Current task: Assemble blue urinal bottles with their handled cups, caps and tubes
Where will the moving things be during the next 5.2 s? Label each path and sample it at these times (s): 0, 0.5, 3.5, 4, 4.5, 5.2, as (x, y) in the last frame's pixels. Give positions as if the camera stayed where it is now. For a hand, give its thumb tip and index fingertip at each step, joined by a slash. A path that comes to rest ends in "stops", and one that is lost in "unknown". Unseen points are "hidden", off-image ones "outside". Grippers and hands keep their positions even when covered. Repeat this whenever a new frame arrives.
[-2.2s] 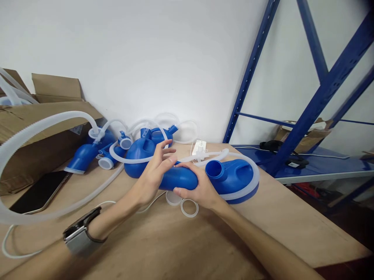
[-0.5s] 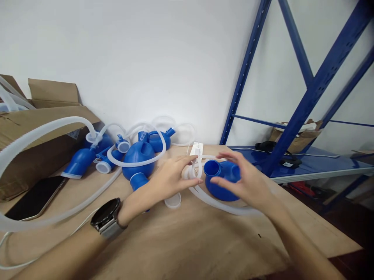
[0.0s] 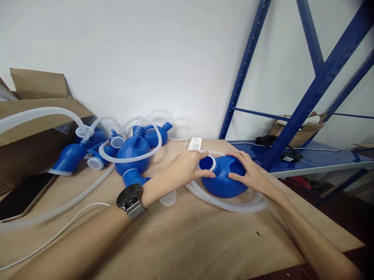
blue handled cup: (134, 179) (134, 179) (134, 179) (134, 179) (143, 190) (165, 189)
blue urinal bottle: (226, 177) (225, 184) (235, 174) stops
translucent cap with strap: (168, 198) hidden hidden hidden (166, 195) (180, 208)
left hand: (219, 175)/(210, 161) (241, 163)/(234, 164) unknown
right hand: (225, 172)/(224, 155) (223, 175)/(220, 158) (146, 206)/(138, 179) (153, 196)/(142, 180) (151, 199)/(144, 189) (177, 154)/(176, 154)

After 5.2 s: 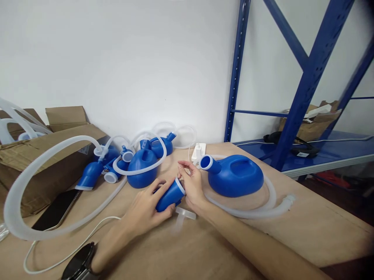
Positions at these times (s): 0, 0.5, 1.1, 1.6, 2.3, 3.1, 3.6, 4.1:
blue handled cup: (169, 196) (150, 178) (154, 188) (159, 192) (152, 184) (149, 184) stops
translucent cap with strap: (185, 213) (187, 227) (176, 170) (169, 179) (158, 168) (155, 168) (147, 164) (150, 166)
left hand: (170, 202)/(176, 176) (154, 180)/(150, 163) (154, 186)/(153, 167) (162, 197)/(164, 168) (160, 183)/(152, 161) (156, 185)/(149, 162) (149, 175)/(140, 160) (152, 177)/(144, 162)
right hand: (178, 163)/(178, 162) (165, 225)/(181, 211) (173, 170)/(171, 156) (159, 195)/(161, 166) (161, 185)/(165, 158) (168, 178)/(173, 178) (165, 190)/(161, 174) (171, 181)/(162, 173)

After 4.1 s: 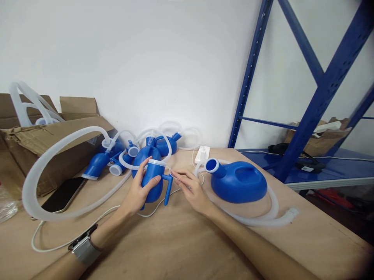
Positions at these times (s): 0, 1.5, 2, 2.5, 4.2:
blue handled cup: (153, 180) (154, 181) (153, 180) (153, 179) (153, 167)
translucent cap with strap: (157, 163) (159, 165) (159, 165) (158, 164) (134, 171)
left hand: (160, 173)/(151, 158) (161, 177)/(153, 160) (161, 178)/(152, 160) (160, 174)/(151, 158) (148, 165)/(142, 164)
right hand: (177, 179)/(169, 171) (171, 184)/(169, 179) (170, 184)/(170, 181) (169, 185)/(166, 179) unknown

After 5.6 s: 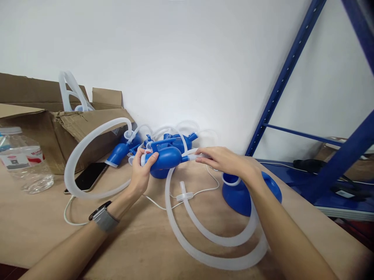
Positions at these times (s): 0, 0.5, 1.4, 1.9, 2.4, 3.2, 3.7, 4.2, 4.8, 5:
blue handled cup: (165, 159) (166, 158) (167, 156) (168, 159) (172, 166) (169, 164) (168, 164) (170, 165) stops
translucent hose with connector cap: (216, 261) (219, 261) (223, 264) (224, 272) (222, 274) (222, 274) (222, 277) stops
translucent cap with strap: (143, 160) (143, 160) (143, 159) (145, 160) (150, 163) (148, 163) (148, 162) (149, 163) stops
right hand: (196, 158)/(192, 155) (193, 163)/(186, 161) (190, 158)/(187, 150) (194, 160)/(184, 161) (189, 174)/(185, 176) (190, 174)/(184, 173) (193, 172)/(185, 172) (192, 172)/(187, 177) (195, 174)/(189, 179) (194, 174)/(189, 180)

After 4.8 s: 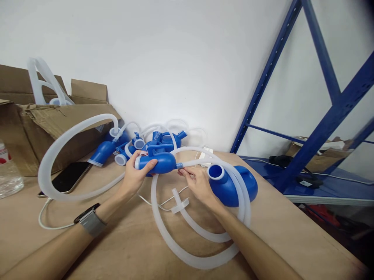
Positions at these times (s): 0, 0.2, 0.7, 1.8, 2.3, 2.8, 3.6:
blue handled cup: (159, 163) (158, 164) (157, 163) (141, 149) (165, 166) (178, 177) (178, 177)
blue urinal bottle: (234, 186) (234, 186) (234, 186) (234, 186) (234, 186) (234, 186) (227, 188)
translucent hose with connector cap: (203, 263) (204, 264) (204, 263) (223, 223) (232, 216) (225, 231) (224, 248)
translucent cap with strap: (137, 163) (137, 163) (137, 163) hidden hidden hidden (156, 177)
left hand: (158, 160)/(148, 157) (157, 160)/(148, 158) (156, 159)/(148, 158) (130, 144)/(132, 150) (159, 160)/(152, 151) (198, 147)/(193, 139) (214, 172)/(215, 170)
right hand: (182, 170)/(177, 176) (182, 170)/(177, 177) (178, 170)/(174, 173) (280, 112)/(268, 105) (237, 127)/(237, 123) (206, 138)/(211, 140) (236, 172)/(231, 165)

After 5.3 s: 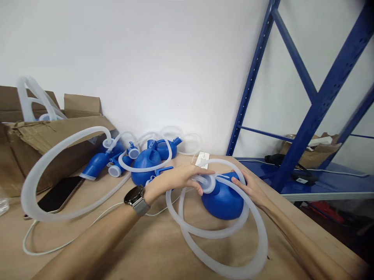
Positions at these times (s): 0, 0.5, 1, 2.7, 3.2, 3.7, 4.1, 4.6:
blue handled cup: (157, 177) (157, 177) (157, 177) (157, 177) (157, 177) (157, 177) (191, 184) hidden
blue urinal bottle: (223, 198) (222, 198) (222, 198) (226, 201) (225, 200) (224, 199) (246, 209) hidden
translucent hose with connector cap: (225, 269) (211, 235) (206, 233) (217, 267) (216, 265) (218, 264) (232, 240) hidden
left hand: (206, 193)/(218, 174) (211, 177)/(210, 177) (208, 176)/(205, 176) (210, 180)/(211, 183) (209, 182)/(211, 183) (211, 184)/(215, 172) (152, 186)/(156, 179) (149, 186)/(151, 188)
right hand: (230, 176)/(229, 172) (228, 176)/(225, 172) (228, 177)/(226, 174) (216, 178)/(211, 167) (213, 180)/(212, 167) (218, 175)/(216, 164) (247, 190)/(239, 169) unknown

